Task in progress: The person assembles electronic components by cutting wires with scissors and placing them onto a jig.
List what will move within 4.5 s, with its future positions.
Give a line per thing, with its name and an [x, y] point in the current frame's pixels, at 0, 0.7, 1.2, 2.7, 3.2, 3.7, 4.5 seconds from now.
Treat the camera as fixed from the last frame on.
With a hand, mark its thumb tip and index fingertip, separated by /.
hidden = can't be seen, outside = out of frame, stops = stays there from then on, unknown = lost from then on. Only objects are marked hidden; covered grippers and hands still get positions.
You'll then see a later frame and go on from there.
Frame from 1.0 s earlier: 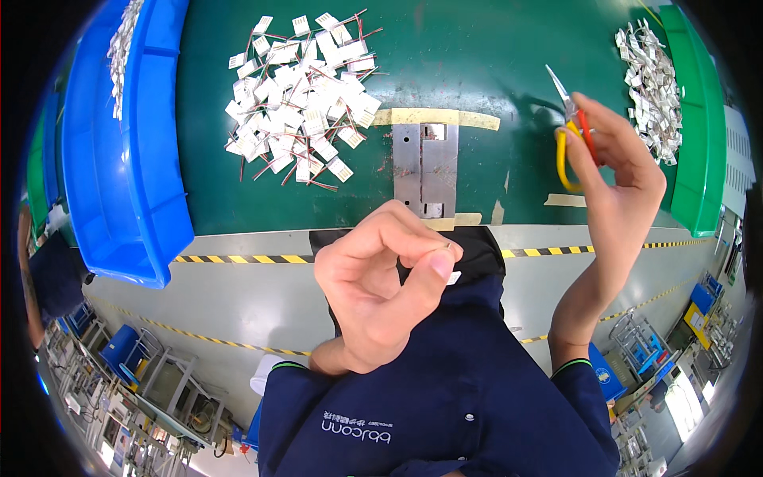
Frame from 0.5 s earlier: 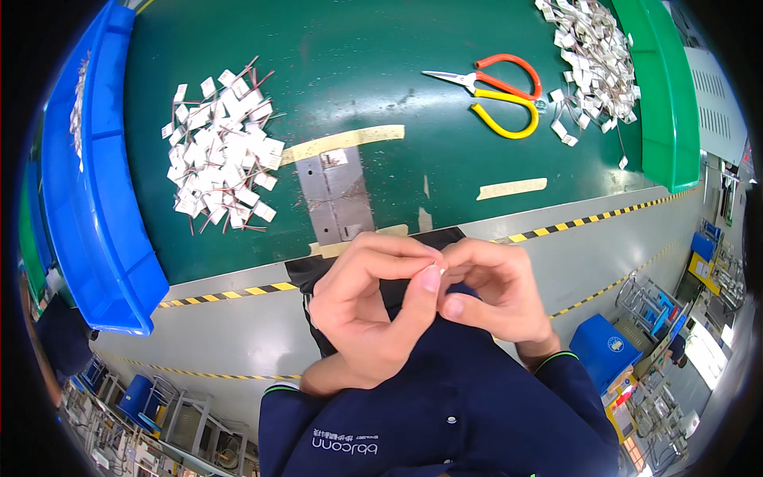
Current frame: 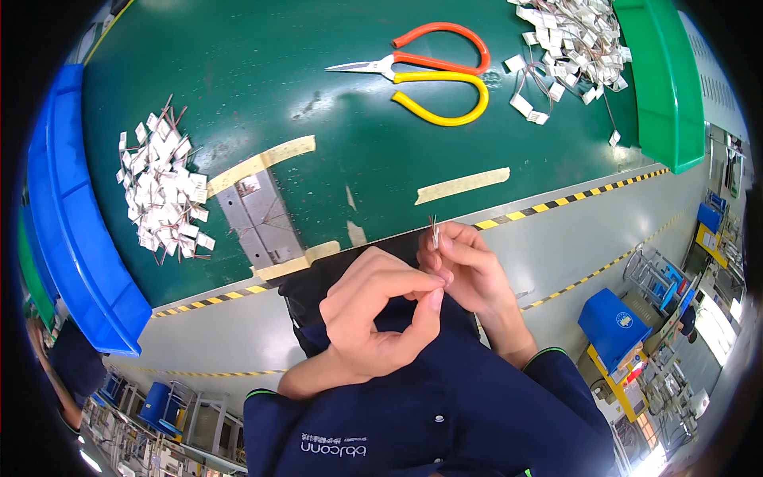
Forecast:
scissors with orange and yellow handles: [405, 70] [405, 70] [405, 70] [629, 78] [559, 98] [546, 105] [459, 173]
left hand: [431, 288]/[430, 277] [406, 265]/[442, 229] [397, 256]/[441, 210] unknown
right hand: [447, 236]/[433, 247] [456, 223]/[445, 234] [454, 220]/[445, 235] [623, 80]/[650, 37] [556, 102]/[579, 52] [535, 114]/[557, 52] [407, 188]/[429, 43]

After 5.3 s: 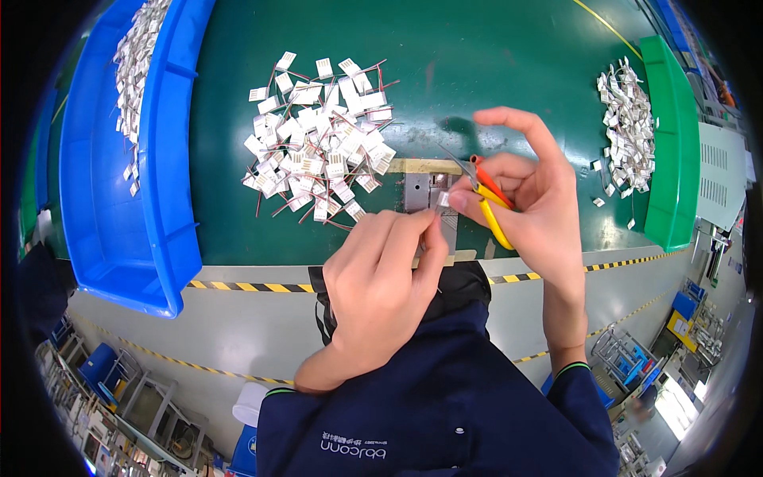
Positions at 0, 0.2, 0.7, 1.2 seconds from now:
scissors with orange and yellow handles: [483, 191] [473, 176] [468, 164] [462, 164]
small white connector with wires: [444, 199] [436, 185] stops
left hand: [425, 226]/[423, 224] [419, 216]/[419, 216] [415, 213]/[417, 209] [416, 234]/[411, 236]
right hand: [462, 199]/[479, 122] [455, 185]/[472, 112] [450, 178]/[466, 98] [449, 180]/[458, 104]

